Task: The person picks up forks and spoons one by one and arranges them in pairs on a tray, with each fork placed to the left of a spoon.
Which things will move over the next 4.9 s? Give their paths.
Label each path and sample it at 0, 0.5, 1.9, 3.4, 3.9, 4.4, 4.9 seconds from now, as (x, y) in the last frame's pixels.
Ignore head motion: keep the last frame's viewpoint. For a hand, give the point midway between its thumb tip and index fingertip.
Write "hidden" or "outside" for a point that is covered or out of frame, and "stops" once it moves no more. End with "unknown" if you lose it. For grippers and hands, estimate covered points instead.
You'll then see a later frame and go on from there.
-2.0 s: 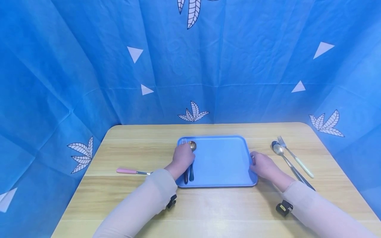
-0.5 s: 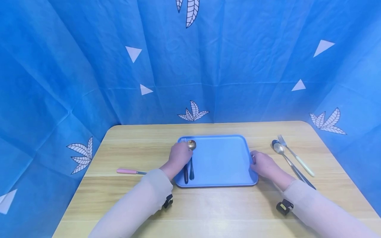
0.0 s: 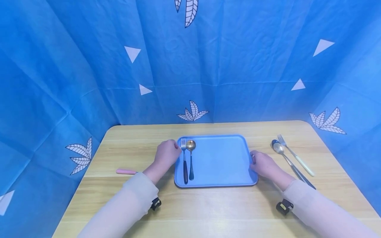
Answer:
pink-handled fork: (133, 173) (133, 173) (133, 173) (141, 174) stops
left hand: (176, 151) (172, 158) (156, 163) (144, 175) stops

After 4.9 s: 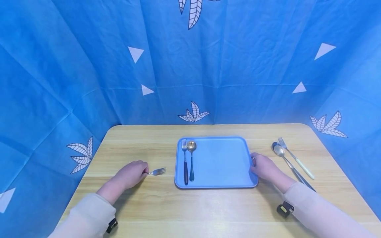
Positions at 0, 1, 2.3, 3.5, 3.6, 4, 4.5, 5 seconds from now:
pink-handled fork: (144, 175) (150, 173) (155, 172) (165, 170) (167, 169) (171, 169) (177, 168) (185, 164)
left hand: (144, 176) (150, 171) (157, 169) (167, 165) (168, 165) (172, 166) (178, 163) (185, 160)

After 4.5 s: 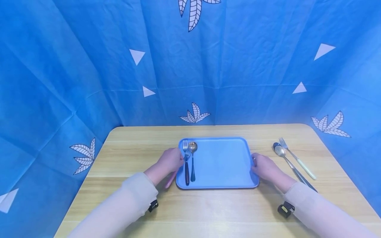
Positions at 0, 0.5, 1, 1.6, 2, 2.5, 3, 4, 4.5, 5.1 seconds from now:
pink-handled fork: (178, 169) (186, 165) (192, 164) (199, 162) (203, 163) (205, 163) (205, 163) (209, 162) stops
left hand: (179, 164) (186, 161) (193, 156) (199, 158) (203, 158) (204, 159) (204, 160) (207, 159) stops

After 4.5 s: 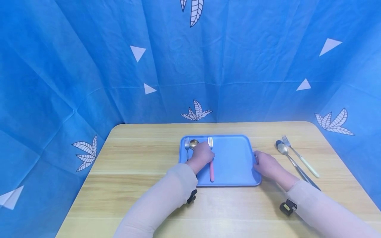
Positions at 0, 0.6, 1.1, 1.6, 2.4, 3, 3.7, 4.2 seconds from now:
left hand: (209, 156) (209, 156) (209, 156) (209, 156) (201, 153) (192, 155) (181, 158) (177, 158)

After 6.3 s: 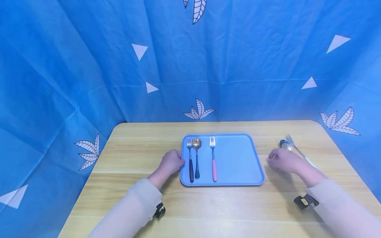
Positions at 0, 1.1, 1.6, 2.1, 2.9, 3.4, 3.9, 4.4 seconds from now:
right hand: (268, 161) (290, 158) unknown

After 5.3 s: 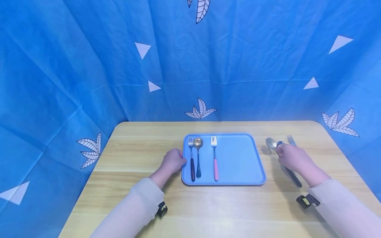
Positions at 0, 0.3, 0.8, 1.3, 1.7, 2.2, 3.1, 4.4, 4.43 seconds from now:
silver spoon with dark handle: (285, 163) (280, 162) (272, 161) (262, 160) (254, 160) (244, 161) (233, 160) (225, 159) (225, 159)
right hand: (280, 158) (275, 158) (267, 158) (257, 156) (250, 156) (240, 157) (230, 157) (222, 157) (222, 157)

